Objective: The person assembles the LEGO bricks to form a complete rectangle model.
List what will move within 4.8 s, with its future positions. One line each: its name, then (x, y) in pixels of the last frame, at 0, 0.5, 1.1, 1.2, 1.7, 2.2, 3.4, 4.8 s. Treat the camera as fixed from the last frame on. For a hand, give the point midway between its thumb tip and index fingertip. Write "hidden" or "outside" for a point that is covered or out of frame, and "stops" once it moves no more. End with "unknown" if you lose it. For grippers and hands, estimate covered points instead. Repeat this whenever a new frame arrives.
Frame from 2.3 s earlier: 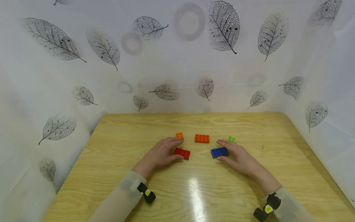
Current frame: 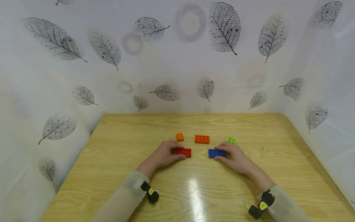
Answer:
long red LEGO brick: (184, 152) (187, 153) (191, 152) stops
long blue LEGO brick: (217, 154) (213, 153) (211, 153) (210, 153) (208, 153) stops
left hand: (185, 153) (188, 153) (193, 154) stops
right hand: (214, 154) (211, 154) (207, 154) (207, 154) (205, 154) (205, 154) (203, 139) (201, 139)

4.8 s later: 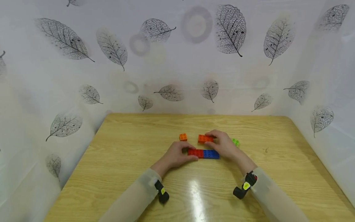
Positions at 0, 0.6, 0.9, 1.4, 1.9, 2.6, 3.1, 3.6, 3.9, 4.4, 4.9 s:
long dark orange LEGO brick: (206, 139) (204, 143) (204, 145) (204, 148) (204, 150) stops
right hand: (204, 140) (202, 144) (202, 146) (203, 149) (202, 151) (202, 152) (202, 153) (206, 151) stops

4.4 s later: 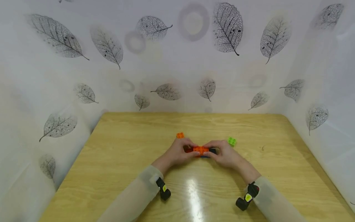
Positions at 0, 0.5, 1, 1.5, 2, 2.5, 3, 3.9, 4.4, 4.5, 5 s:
small lime green LEGO brick: (232, 142) (232, 142) (232, 142) (232, 142) (232, 142) (232, 142) (232, 142) (229, 141) (225, 142) (223, 143) (217, 147)
right hand: (203, 152) (203, 151) (207, 147) (217, 141) (224, 138) (229, 140) (230, 141) (227, 141) (222, 142) (221, 143) (215, 148)

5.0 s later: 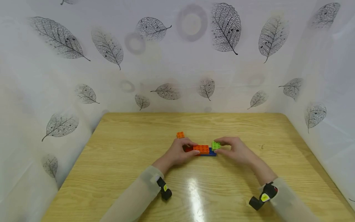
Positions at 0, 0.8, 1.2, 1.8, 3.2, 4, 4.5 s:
left hand: (199, 149) (199, 149) (199, 149) (198, 149) (195, 143) (184, 134) (182, 135)

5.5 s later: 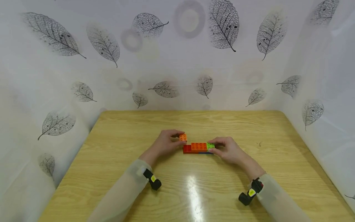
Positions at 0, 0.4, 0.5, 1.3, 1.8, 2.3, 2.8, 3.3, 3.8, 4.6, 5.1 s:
small light orange LEGO brick: (183, 138) (183, 142) (184, 142) (187, 146) (188, 146) (187, 146) (187, 146) (187, 146) (187, 144) (188, 140) (188, 141)
left hand: (185, 138) (186, 143) (187, 144) (190, 146) (190, 147) (190, 147) (190, 147) (190, 147) (190, 144) (190, 140) (190, 140)

